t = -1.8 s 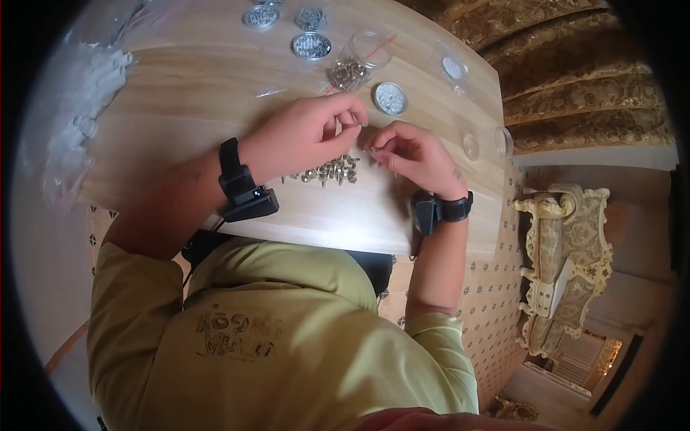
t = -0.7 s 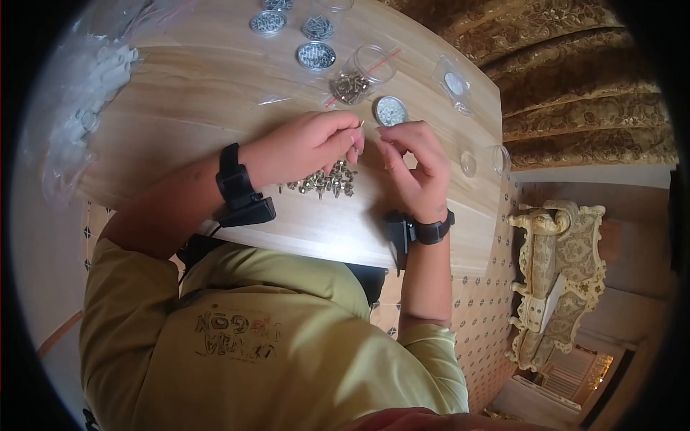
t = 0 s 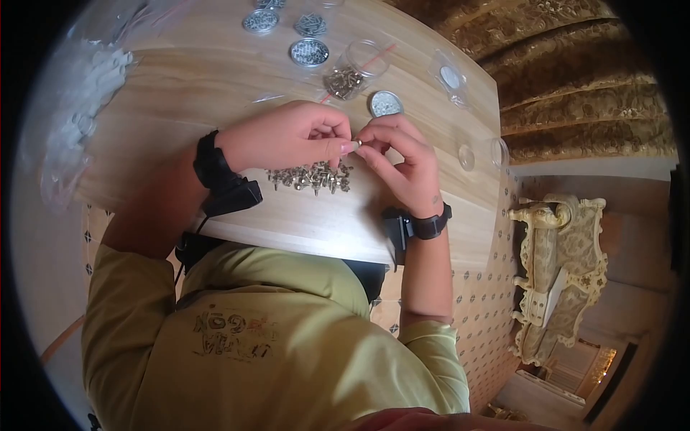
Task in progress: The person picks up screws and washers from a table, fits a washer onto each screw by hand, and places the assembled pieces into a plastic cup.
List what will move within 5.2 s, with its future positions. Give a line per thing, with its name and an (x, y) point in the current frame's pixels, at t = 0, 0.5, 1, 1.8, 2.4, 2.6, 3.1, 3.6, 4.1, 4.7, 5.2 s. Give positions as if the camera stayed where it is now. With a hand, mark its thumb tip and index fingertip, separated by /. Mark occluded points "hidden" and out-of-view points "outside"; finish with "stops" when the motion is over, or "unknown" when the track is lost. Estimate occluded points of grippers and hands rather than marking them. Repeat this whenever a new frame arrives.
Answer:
small metal screw: (357, 143) (353, 138) (357, 141) (356, 129) hidden hidden hidden hidden hidden hidden (344, 145)
left hand: (346, 148)/(341, 159) (346, 146)/(341, 143) (343, 146)/(343, 145) (345, 137)/(351, 129) (332, 115)/(335, 109) (329, 114)/(333, 105) (350, 134)/(351, 119) (334, 133)/(336, 119) (341, 138)/(337, 129) (341, 148)/(345, 135) (330, 152)/(340, 137)
right hand: (361, 152)/(363, 137) (357, 150)/(363, 137) (359, 152)/(364, 137) (364, 145)/(365, 133) (363, 143)/(369, 135) (362, 144)/(367, 132) (363, 139)/(367, 125) (354, 158)/(358, 135) (348, 147)/(344, 134) (358, 151)/(350, 138) (357, 152)/(350, 140)

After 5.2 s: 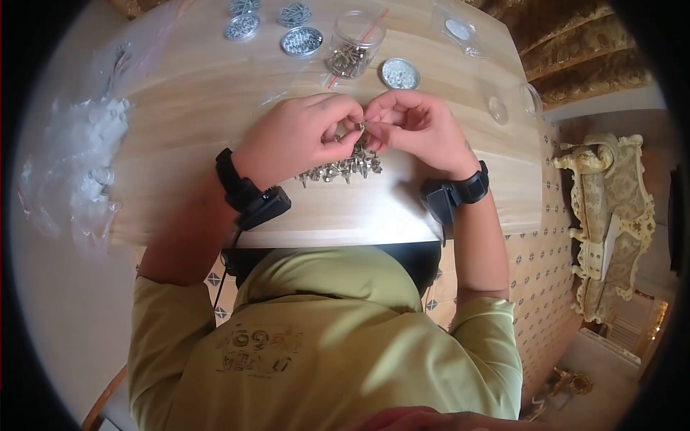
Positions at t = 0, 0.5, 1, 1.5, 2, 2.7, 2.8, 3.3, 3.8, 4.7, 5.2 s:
small metal screw: hidden hidden hidden hidden hidden hidden hidden (372, 151) (365, 118) (362, 120) (361, 126)
left hand: (349, 137)/(355, 119) (353, 124)/(357, 109) (350, 120)/(356, 113) (357, 122)/(360, 111) (354, 125)/(353, 116) (358, 27)/(350, 18) (366, 16)/(353, 3) (346, 107)/(345, 87) (356, 129)/(354, 124) stops
right hand: (377, 130)/(367, 119) (375, 124)/(365, 118) (375, 131)/(367, 118) (377, 131)/(375, 115) (377, 130)/(372, 115) (416, 77)/(419, 68) (419, 78)/(422, 66) (379, 151)/(376, 139) (372, 127)/(373, 115) (370, 130)/(373, 119) (369, 137)/(369, 125)

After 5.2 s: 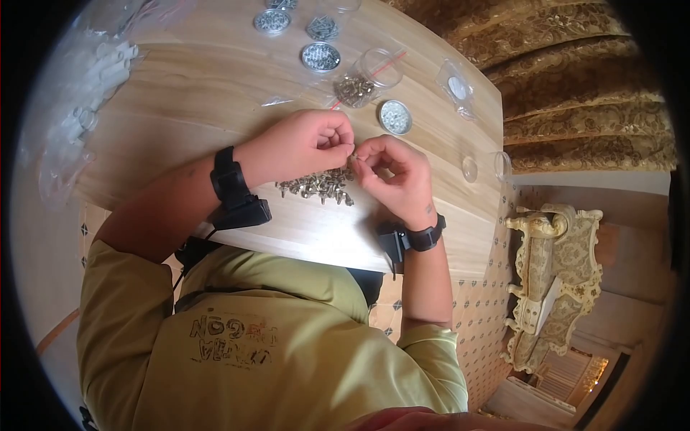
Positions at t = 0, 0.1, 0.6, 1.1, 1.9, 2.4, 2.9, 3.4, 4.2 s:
small metal screw: (354, 155) (355, 154) (376, 72) hidden hidden (364, 122) stops
small metal screw: hidden hidden hidden (349, 172) (352, 149) (353, 141) (351, 143) (351, 142) (350, 138)
left hand: (348, 155)/(345, 153) (349, 153)/(347, 150) (363, 79)/(358, 68) (337, 117)/(342, 94) (340, 152)/(340, 139) (341, 144)/(336, 142) (339, 142)/(340, 145) (337, 147)/(339, 148) (342, 146)/(343, 143)
right hand: (356, 167)/(359, 156) (359, 165)/(361, 155) (411, 125)/(417, 117) (358, 181)/(357, 168) (357, 154)/(360, 148) (360, 149)/(359, 140) (361, 154)/(361, 143) (354, 155)/(357, 140) (348, 155)/(354, 140)

